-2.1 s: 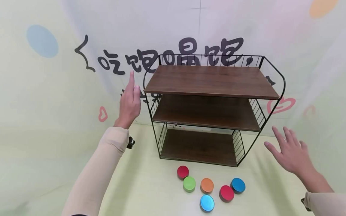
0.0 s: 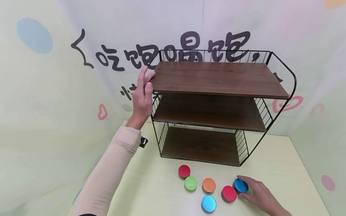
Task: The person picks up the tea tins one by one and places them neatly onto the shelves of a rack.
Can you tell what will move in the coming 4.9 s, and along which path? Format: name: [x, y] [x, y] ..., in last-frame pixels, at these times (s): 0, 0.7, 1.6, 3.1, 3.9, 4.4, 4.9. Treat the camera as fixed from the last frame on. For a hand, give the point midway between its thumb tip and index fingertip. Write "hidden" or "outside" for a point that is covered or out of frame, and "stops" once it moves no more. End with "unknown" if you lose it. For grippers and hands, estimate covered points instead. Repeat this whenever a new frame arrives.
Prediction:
blue round tea tin: [241, 186] [240, 187] [242, 178] [245, 157] [248, 147] [252, 138] [255, 129]
right hand: [233, 185] [233, 186] [235, 177] [238, 158] [242, 148] [246, 140] [249, 130]

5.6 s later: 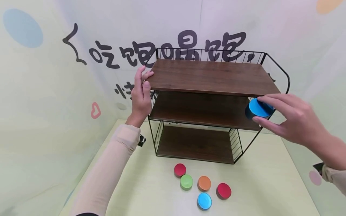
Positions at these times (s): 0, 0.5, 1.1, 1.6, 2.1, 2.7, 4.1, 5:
blue round tea tin: [259, 109] [268, 93] [271, 83] [273, 82] stops
right hand: [254, 110] [263, 94] [267, 82] [267, 79] [269, 79] [271, 80] [258, 126] [243, 151]

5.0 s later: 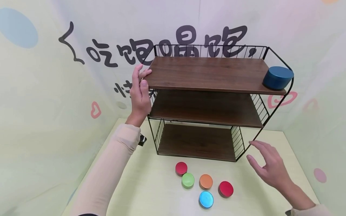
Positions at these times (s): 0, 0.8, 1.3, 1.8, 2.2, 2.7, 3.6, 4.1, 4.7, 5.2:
red round tea tin: [226, 189] [226, 189] [226, 189] [226, 188] [226, 188] [226, 188] [228, 181] [233, 170] [236, 161] [238, 152]
right hand: [244, 150] [230, 169] [223, 180] [219, 187] [218, 188] [218, 189] [222, 182] [227, 169] [230, 161] [230, 152]

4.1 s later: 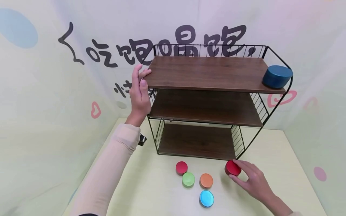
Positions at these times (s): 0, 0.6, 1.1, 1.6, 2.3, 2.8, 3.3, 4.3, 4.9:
red round tea tin: [233, 169] [235, 159] [237, 150] [239, 140] [244, 121] [248, 106] [253, 91] [254, 75] [252, 76]
right hand: [227, 168] [230, 160] [230, 151] [232, 143] [237, 124] [241, 109] [246, 95] [245, 76] [246, 74]

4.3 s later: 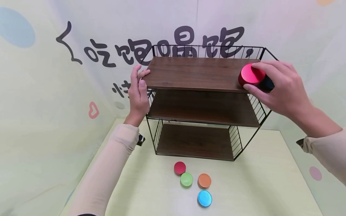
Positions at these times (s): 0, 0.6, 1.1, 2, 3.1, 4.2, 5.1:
right hand: [243, 77] [244, 75] [244, 74] [250, 106] [223, 146] [203, 177] [199, 197]

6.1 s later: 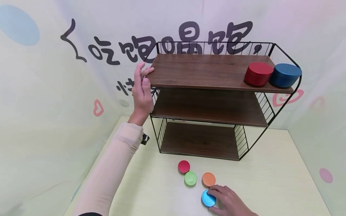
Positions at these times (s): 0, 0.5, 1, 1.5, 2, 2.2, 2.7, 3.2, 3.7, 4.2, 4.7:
blue round tea tin: [209, 198] [208, 195] [209, 189] [213, 181] [212, 168] [212, 162] [215, 149] [215, 141] [213, 129] [216, 114] [223, 94]
right hand: [202, 200] [203, 196] [204, 190] [206, 181] [206, 170] [207, 164] [210, 151] [211, 144] [208, 132] [210, 118] [217, 96]

